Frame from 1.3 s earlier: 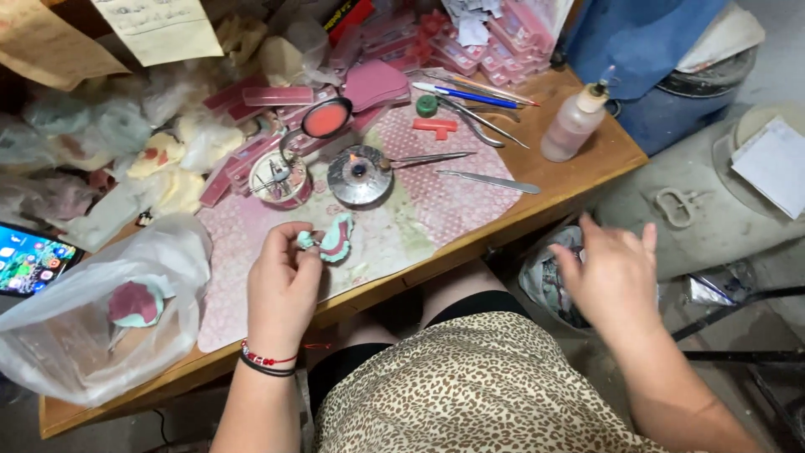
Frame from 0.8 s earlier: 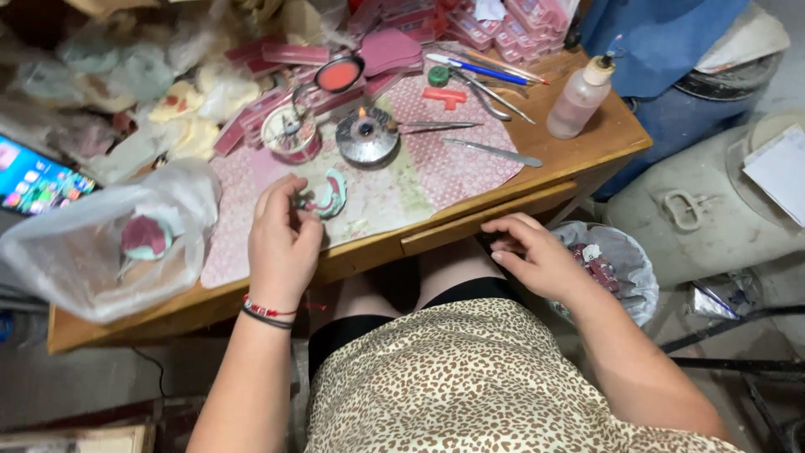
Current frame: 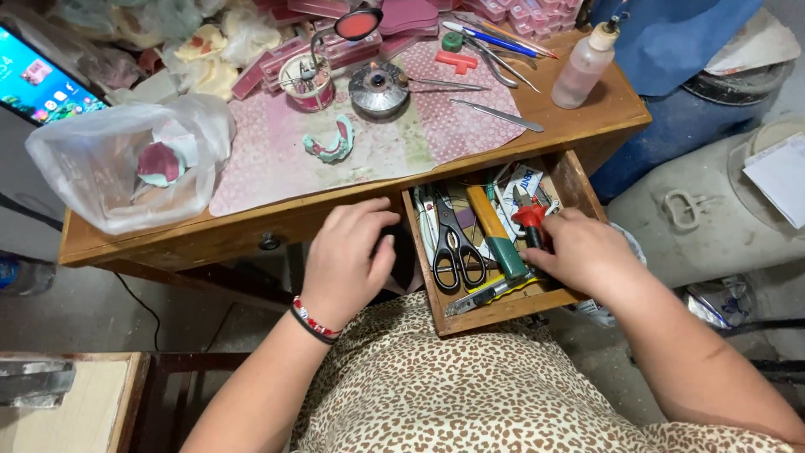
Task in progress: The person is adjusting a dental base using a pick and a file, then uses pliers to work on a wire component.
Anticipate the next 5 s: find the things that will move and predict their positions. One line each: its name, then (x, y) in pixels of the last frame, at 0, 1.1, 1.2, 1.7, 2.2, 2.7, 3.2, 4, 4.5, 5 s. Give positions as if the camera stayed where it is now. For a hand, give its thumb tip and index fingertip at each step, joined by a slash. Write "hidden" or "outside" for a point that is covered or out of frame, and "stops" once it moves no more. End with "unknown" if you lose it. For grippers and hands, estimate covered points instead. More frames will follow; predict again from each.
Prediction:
red and black cutting pliers: (530, 216) (603, 191) (606, 190) (580, 171) (627, 158) (620, 175) (650, 170) (510, 249) (504, 245) (503, 246)
thin metal wire loop: hidden hidden hidden (511, 194) (511, 152) (516, 161) (462, 152) (387, 126) (387, 136) (388, 140)
left hand: (388, 238)/(399, 219) (506, 234)/(499, 226) (512, 233)/(506, 229) (487, 178)/(502, 197) (460, 193)/(462, 152) (431, 178)/(441, 202) (439, 209)/(461, 207) (466, 247)/(492, 205) stops
right hand: (526, 256)/(546, 238) (596, 225)/(584, 228) (598, 222)/(587, 229) (549, 214)/(549, 195) (585, 191)/(580, 192) (585, 205)/(584, 192) (604, 205)/(607, 186) (551, 279)/(505, 250) (535, 272)/(500, 254) (536, 273)/(501, 254)

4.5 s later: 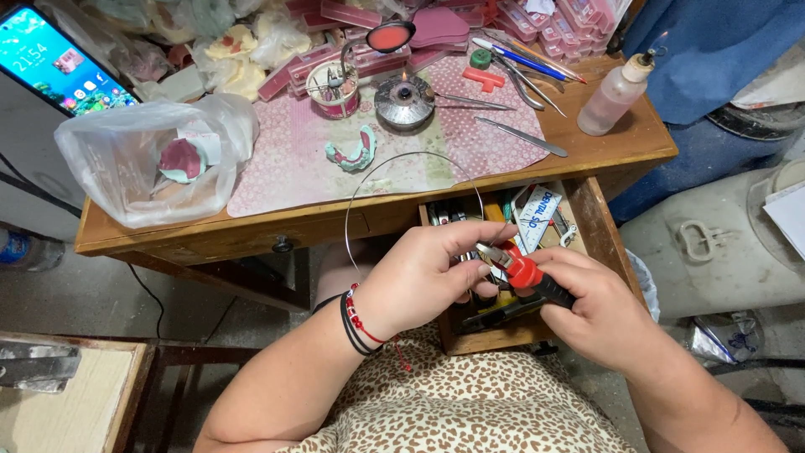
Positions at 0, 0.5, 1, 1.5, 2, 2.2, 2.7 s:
red and black cutting pliers: (521, 271) (520, 270) (529, 276) (540, 303) (615, 259) (575, 241) (541, 225)
thin metal wire loop: (413, 152) (412, 156) (413, 153) (510, 211) hidden hidden hidden
left hand: (479, 266)/(514, 234) (480, 267)/(510, 233) (498, 254)/(514, 249) (532, 272)/(526, 293) (525, 299)/(514, 295) (486, 254)/(491, 251) (454, 250)/(445, 254)
right hand: (550, 300)/(516, 278) (550, 300)/(516, 277) (554, 295)/(530, 234) (553, 296)/(535, 273) (629, 309)/(630, 250) (567, 276)/(596, 234) (549, 340)/(543, 259)

